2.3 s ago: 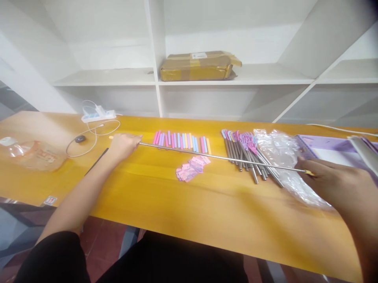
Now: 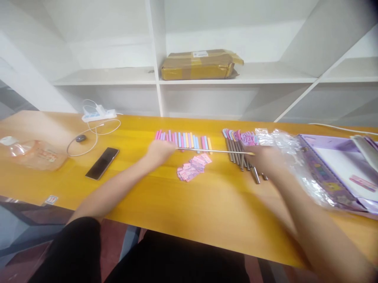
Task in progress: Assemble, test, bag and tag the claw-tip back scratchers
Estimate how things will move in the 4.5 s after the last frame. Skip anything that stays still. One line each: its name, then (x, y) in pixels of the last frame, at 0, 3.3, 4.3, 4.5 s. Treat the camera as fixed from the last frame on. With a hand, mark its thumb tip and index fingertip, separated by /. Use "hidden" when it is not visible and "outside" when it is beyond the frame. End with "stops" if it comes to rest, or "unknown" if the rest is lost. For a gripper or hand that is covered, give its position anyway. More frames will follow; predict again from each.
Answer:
yellow claw-tip telescopic back scratcher: (210, 151) (203, 138) (253, 107) (221, 134)
clear plastic sleeve bag: hidden (260, 115) (159, 97) (147, 95)
left hand: (166, 149)/(168, 152) (202, 150)/(209, 153) (193, 125)/(187, 132) (176, 110)/(173, 117)
right hand: (247, 155)/(245, 159) (267, 132)/(263, 137) (246, 111)/(238, 124) (225, 135)/(225, 150)

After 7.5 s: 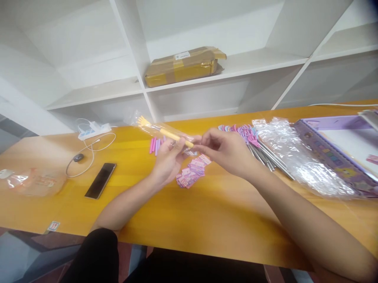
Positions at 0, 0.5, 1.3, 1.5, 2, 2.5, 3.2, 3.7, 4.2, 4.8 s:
yellow claw-tip telescopic back scratcher: (165, 132) (164, 129) (178, 127) (180, 128) (180, 126) (177, 124) (179, 121) (179, 121) (190, 120) (191, 125)
clear plastic sleeve bag: (159, 130) (161, 127) (174, 120) (176, 123) (174, 117) (172, 114) (172, 110) (174, 113) (188, 110) (188, 113)
left hand: (188, 138)/(189, 140) (186, 137)/(186, 139) (191, 141)/(194, 144) (192, 142)/(193, 145) (202, 160)/(200, 146) (194, 155)/(196, 137) (198, 158)/(198, 140) (194, 149)/(190, 156) (196, 148)/(188, 161) (197, 155)/(192, 165)
right hand: (192, 147)/(205, 149) (200, 155)/(197, 149) (196, 156)/(199, 157) (196, 155)/(199, 156) (198, 151)/(201, 153) (196, 149)/(204, 156) (197, 147)/(205, 156) (197, 148)/(205, 156) (193, 151)/(206, 159) (200, 153)/(202, 167)

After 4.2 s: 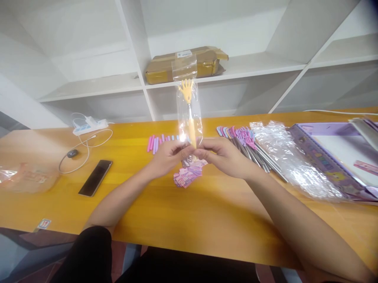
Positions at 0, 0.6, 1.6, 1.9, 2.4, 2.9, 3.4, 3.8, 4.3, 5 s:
yellow claw-tip telescopic back scratcher: (191, 119) (192, 124) (177, 173) (181, 178) (182, 177) (182, 176) (181, 177) (183, 181) (189, 178) (189, 184)
clear plastic sleeve bag: (189, 108) (189, 111) (176, 166) (181, 170) (182, 169) (182, 168) (181, 169) (184, 171) (189, 170) (191, 175)
pink label card: hidden hidden hidden hidden hidden hidden (205, 136) (190, 153) (196, 147) (210, 123)
left hand: (196, 147)/(187, 160) (197, 155)/(190, 164) (182, 138)/(179, 133) (184, 143)/(183, 133) (185, 146)/(188, 137) (187, 145)/(187, 136) (187, 141)/(186, 137) (185, 137)/(189, 136) (193, 158)/(191, 128) (196, 159)/(204, 133)
right hand: (193, 150)/(205, 160) (200, 153)/(201, 167) (189, 196)/(186, 204) (199, 166)/(204, 170) (197, 166)/(199, 162) (197, 167)/(197, 162) (207, 140)/(210, 142) (199, 156)/(199, 158) (201, 147)/(204, 153) (216, 126)/(216, 124)

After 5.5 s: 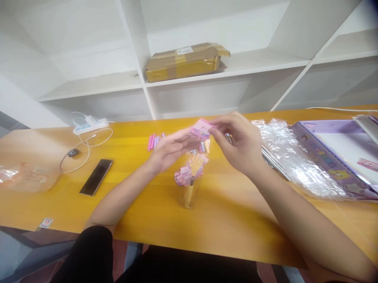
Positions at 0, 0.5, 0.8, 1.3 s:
yellow claw-tip telescopic back scratcher: (192, 182) (192, 180) (192, 178) (187, 174)
pink label card: (203, 130) (196, 141) (197, 141) (201, 140)
left hand: (184, 144)/(200, 129) (183, 141)/(200, 125) (188, 145)/(199, 122) (197, 146)/(199, 140)
right hand: (212, 130)/(208, 126) (206, 144)/(197, 137) (203, 141)/(202, 124) (211, 138)/(206, 142)

